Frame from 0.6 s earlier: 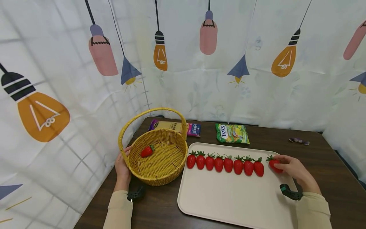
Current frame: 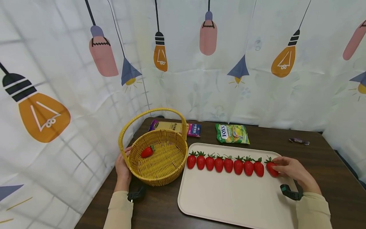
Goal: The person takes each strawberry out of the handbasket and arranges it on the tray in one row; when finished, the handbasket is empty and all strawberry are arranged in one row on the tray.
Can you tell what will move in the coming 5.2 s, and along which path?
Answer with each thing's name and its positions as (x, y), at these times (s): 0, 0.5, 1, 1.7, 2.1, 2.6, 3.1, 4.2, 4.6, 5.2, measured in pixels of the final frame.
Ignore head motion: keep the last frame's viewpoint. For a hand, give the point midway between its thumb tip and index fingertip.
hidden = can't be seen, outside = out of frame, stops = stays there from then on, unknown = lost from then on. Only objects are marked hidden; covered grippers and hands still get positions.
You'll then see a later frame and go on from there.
right hand: (270, 166) (266, 166) (267, 165) (267, 152) (234, 151) (193, 151) (169, 154) (151, 151) (151, 145) (143, 148)

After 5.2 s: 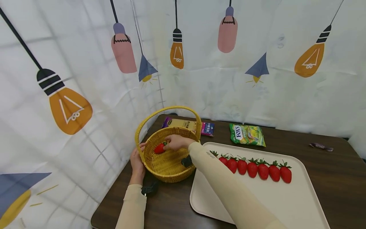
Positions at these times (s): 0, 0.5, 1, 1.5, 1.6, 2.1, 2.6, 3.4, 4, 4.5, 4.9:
red strawberry: (160, 148) (159, 149) (156, 153) (155, 166) (156, 167) (159, 169) (165, 156) (183, 151) (202, 150) (224, 155) (242, 156)
right hand: (157, 145) (155, 144) (149, 153) (149, 168) (150, 171) (153, 175) (157, 158) (173, 153) (192, 150) (214, 154) (235, 155)

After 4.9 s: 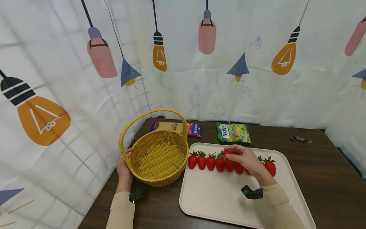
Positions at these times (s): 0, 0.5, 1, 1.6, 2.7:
red strawberry: (228, 154) (253, 150) (264, 149) (280, 155) (283, 166)
right hand: (221, 154) (247, 145) (260, 145) (276, 151) (280, 164)

